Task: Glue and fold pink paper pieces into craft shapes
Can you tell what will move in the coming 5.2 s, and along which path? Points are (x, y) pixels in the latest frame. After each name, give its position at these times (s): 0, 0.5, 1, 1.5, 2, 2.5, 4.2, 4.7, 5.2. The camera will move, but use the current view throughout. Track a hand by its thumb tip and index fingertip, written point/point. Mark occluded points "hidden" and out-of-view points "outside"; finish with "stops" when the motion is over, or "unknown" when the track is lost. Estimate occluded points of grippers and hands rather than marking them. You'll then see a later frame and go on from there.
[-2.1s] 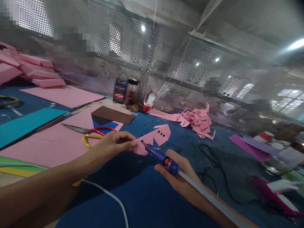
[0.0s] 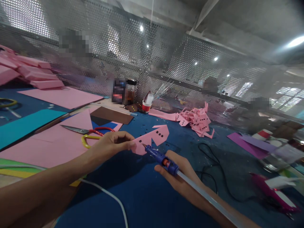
blue hot glue gun: (161, 160) (162, 160) (161, 161) (161, 161) (162, 160) (170, 155) (182, 150) (182, 151) (186, 150)
right hand: (157, 168)/(170, 171) (156, 167)/(170, 170) (156, 167)/(170, 170) (156, 168)/(170, 171) (157, 168)/(170, 171) (161, 163)/(165, 166) (179, 155)/(183, 160) stops

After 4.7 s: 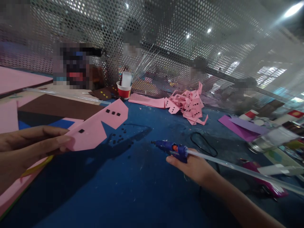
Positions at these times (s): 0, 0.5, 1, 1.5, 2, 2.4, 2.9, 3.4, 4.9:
blue hot glue gun: (171, 149) (178, 151) (148, 184) (144, 187) (143, 186) (143, 185) (143, 185) (144, 189) (146, 186)
right hand: (168, 158)/(175, 162) (169, 162)/(173, 166) (134, 208)/(155, 203) (144, 192)/(145, 195) (148, 190)/(145, 194) (149, 190)/(144, 193) (145, 190)/(145, 192) (145, 193)/(145, 196) (152, 191)/(151, 196)

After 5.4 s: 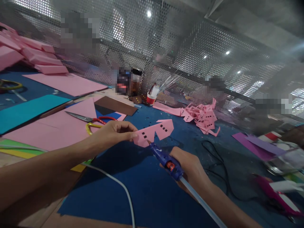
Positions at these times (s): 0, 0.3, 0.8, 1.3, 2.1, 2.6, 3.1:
pink paper glasses: (153, 132) (153, 132) (154, 132) (154, 132) (153, 132) (152, 130) (125, 88)
blue hot glue gun: (167, 161) (166, 161) (166, 161) (166, 161) (166, 161) (172, 155) (182, 139)
left hand: (139, 135)/(137, 137) (139, 135)/(137, 137) (139, 136)/(137, 137) (139, 136)/(137, 137) (139, 135)/(137, 136) (140, 133)/(137, 135) (113, 100)/(111, 102)
right hand: (169, 166)/(170, 165) (168, 167)/(170, 167) (167, 166)/(169, 166) (168, 166)/(168, 165) (170, 166)/(170, 166) (165, 159)/(173, 164) (175, 146)/(177, 151)

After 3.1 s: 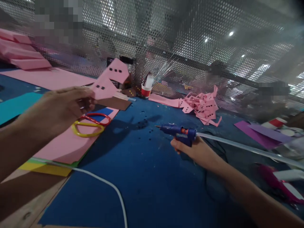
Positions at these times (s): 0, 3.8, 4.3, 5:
pink paper glasses: (109, 79) (124, 98) stops
blue hot glue gun: (180, 133) (168, 134) stops
left hand: (95, 94)/(94, 96) (112, 106)/(109, 106) (110, 105)/(108, 108) (114, 107)/(110, 108)
right hand: (172, 142)/(175, 146) (164, 141)/(166, 142) stops

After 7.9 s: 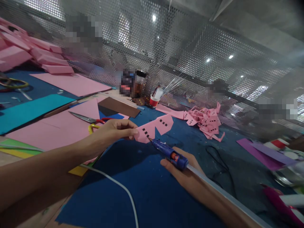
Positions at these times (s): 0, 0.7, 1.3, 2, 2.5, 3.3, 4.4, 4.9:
blue hot glue gun: (170, 154) (170, 154) (171, 154) (172, 154) (172, 154) (194, 143) (198, 151) (196, 155)
right hand: (163, 160)/(174, 167) (164, 159)/(173, 166) (164, 159)/(172, 165) (165, 161)/(175, 167) (165, 160)/(173, 166) (194, 151)/(191, 144) (203, 157)/(200, 150) (204, 161)/(197, 152)

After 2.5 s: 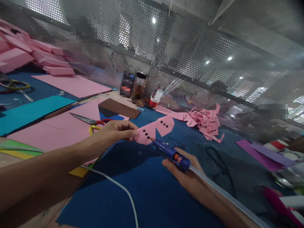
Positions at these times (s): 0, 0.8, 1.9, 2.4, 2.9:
pink paper glasses: (154, 129) (154, 123) (152, 125) (152, 131) (155, 138)
blue hot glue gun: (172, 155) (192, 143) (196, 152) (195, 157) (198, 155)
left hand: (142, 133)/(139, 136) (140, 129)/(137, 129) (141, 129)/(136, 130) (136, 132)/(134, 133) (135, 137)/(137, 136)
right hand: (165, 161)/(173, 167) (194, 152)/(191, 145) (203, 158)/(200, 151) (204, 162)/(197, 153) (211, 149)/(205, 148)

